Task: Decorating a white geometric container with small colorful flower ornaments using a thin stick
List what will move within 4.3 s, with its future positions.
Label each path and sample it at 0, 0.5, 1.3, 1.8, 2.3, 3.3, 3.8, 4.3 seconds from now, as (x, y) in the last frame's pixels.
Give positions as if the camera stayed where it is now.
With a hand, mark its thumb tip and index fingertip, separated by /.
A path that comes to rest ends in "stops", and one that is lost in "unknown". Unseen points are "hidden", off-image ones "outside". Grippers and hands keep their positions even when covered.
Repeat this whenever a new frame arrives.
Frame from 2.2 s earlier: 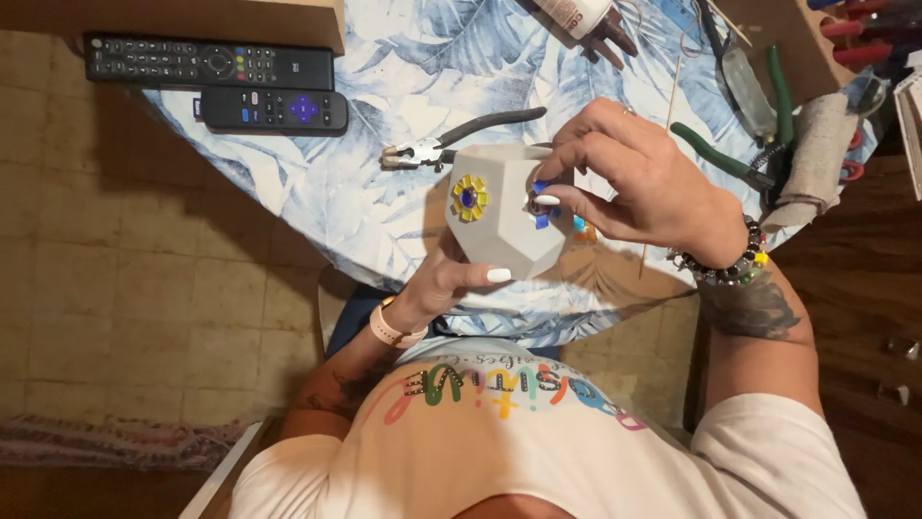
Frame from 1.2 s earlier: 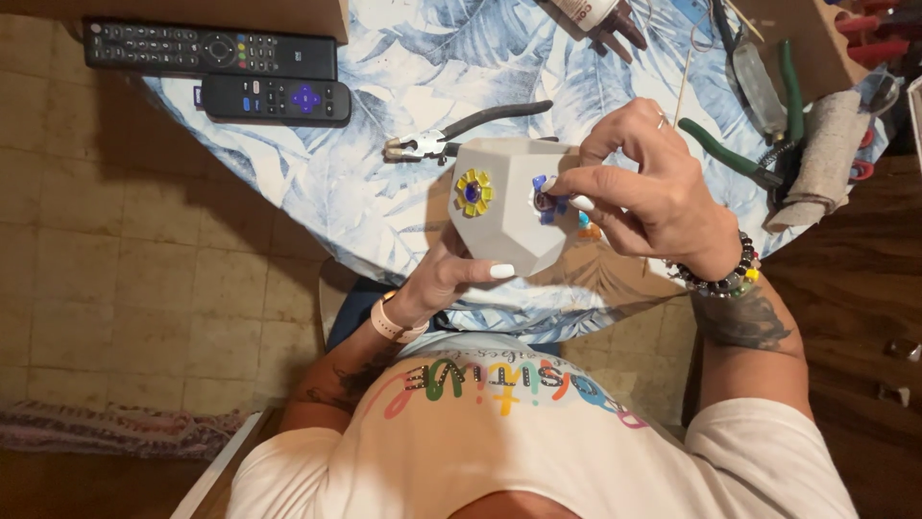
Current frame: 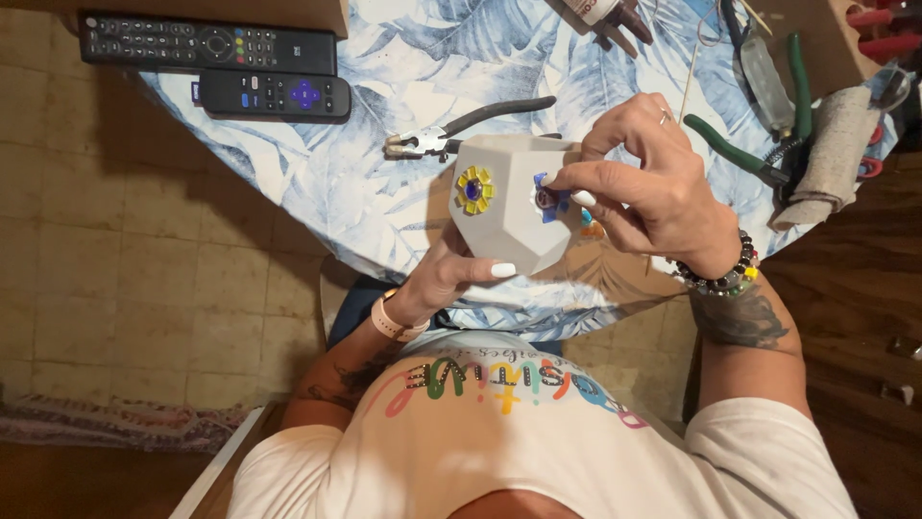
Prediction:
blue glass petal: hidden hidden (655, 124) (628, 159) (550, 219) (540, 216) stops
right hand: (599, 169)/(554, 177) (594, 167)/(553, 174) (657, 130)/(666, 117) (653, 155)/(651, 153) (556, 218)/(558, 196) (556, 256)/(543, 242) (562, 248)/(549, 231) (560, 248)/(546, 228)

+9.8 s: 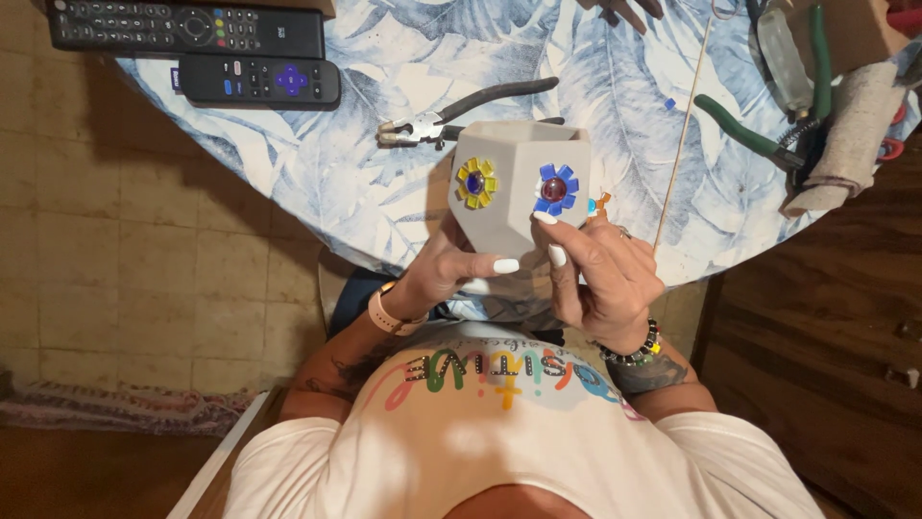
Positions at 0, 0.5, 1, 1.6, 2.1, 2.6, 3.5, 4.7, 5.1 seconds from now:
white geometric container: (519, 190) (518, 191) (519, 190) (519, 192) (520, 194) (520, 196) (530, 214) (527, 203) (525, 203)
blue glass petal: (670, 104) (670, 104) (670, 104) (670, 104) (670, 104) (670, 104) (680, 102) (610, 173) (569, 204)
right hand: (561, 244)/(546, 222) (569, 242)/(555, 219) (567, 236)/(548, 214) (569, 236)/(551, 214) (624, 229)/(608, 209) (727, 124)/(717, 109) (683, 105)/(696, 105) (615, 178)/(619, 160) (586, 195)/(570, 188)

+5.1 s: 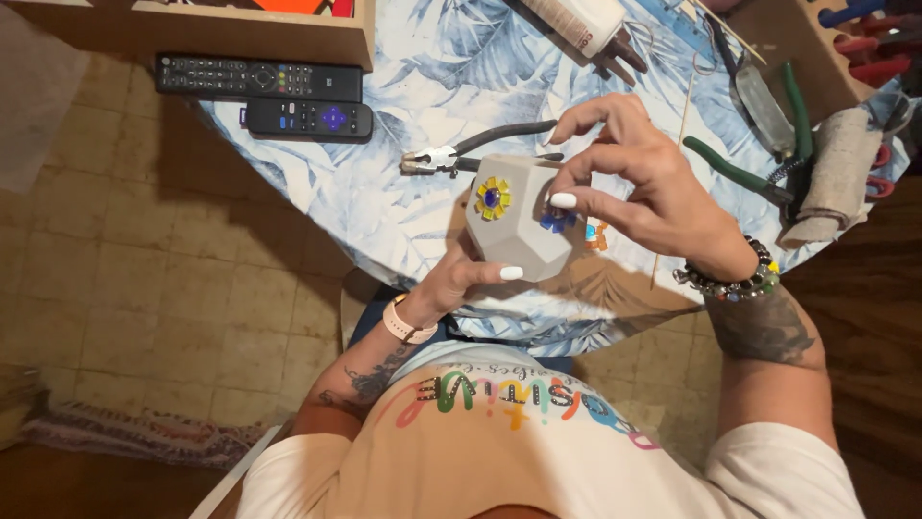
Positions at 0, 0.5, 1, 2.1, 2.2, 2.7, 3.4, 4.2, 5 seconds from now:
thin wooden stick: (678, 144) (678, 144) (678, 144) (664, 183) (670, 180) (832, 284) (719, 340) (683, 330) (680, 321)
right hand: (562, 194)/(551, 191) (551, 201)/(540, 202) (553, 201)/(543, 198) (662, 243)/(679, 241) (675, 248)/(693, 249) (770, 260)/(724, 239) (598, 247)/(584, 237) (577, 242)/(568, 235) (579, 236)/(566, 229)

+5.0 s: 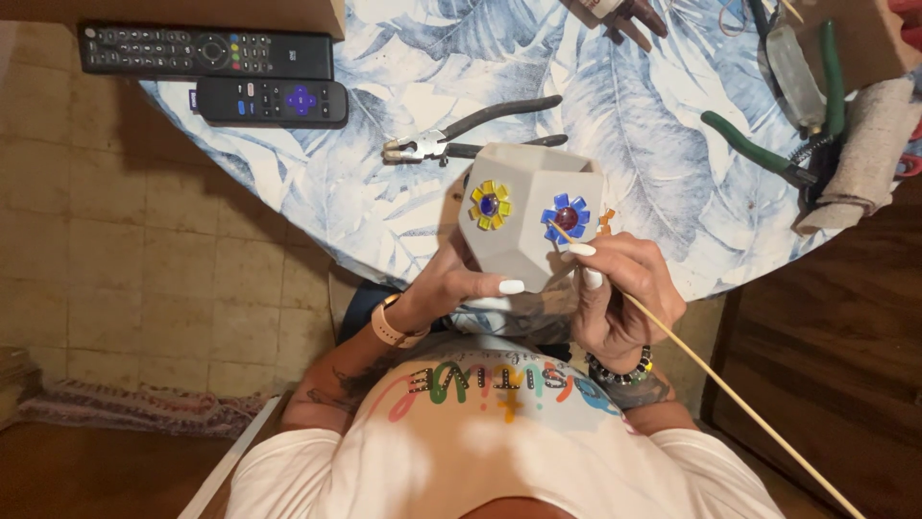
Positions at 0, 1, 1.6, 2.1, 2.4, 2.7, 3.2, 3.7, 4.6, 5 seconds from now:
thin wooden stick: (709, 371) (748, 374) (749, 378) (746, 371) (737, 360) (714, 352) (704, 357) (746, 337) (737, 343) (739, 332)
right hand: (594, 266)/(578, 253) (623, 282)/(596, 268) (613, 282)/(588, 268) (610, 280)/(587, 267) (603, 267)/(580, 255) (589, 259)/(571, 247) (587, 262)/(569, 251) (625, 276)/(592, 263) (614, 272)/(584, 260) (614, 273)/(582, 260)

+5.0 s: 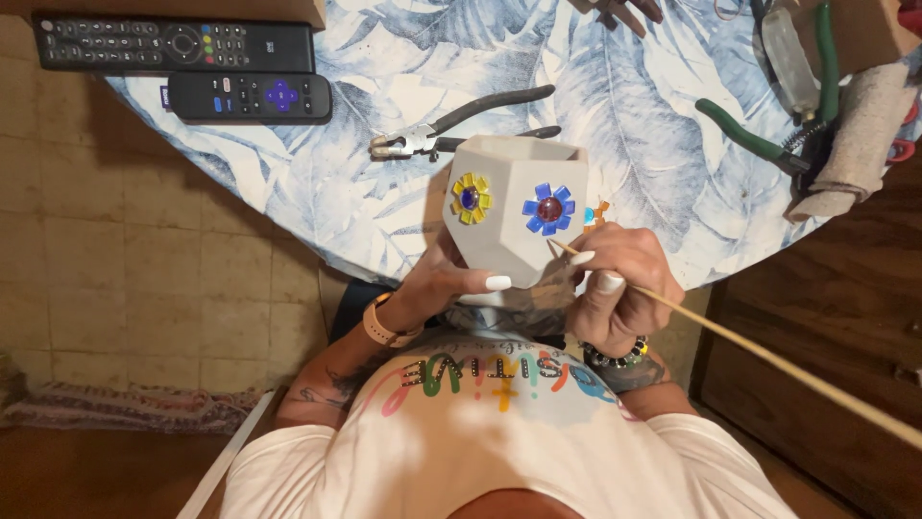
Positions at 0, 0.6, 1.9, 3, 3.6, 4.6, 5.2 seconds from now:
thin wooden stick: (740, 340) (752, 327) (759, 304) (757, 308) (748, 305) stops
right hand: (612, 278)/(578, 263) (635, 262)/(598, 250) (650, 243)/(611, 230) (636, 231)/(601, 222) (618, 227)/(588, 217) (648, 240)/(602, 230) (643, 240)/(599, 234)

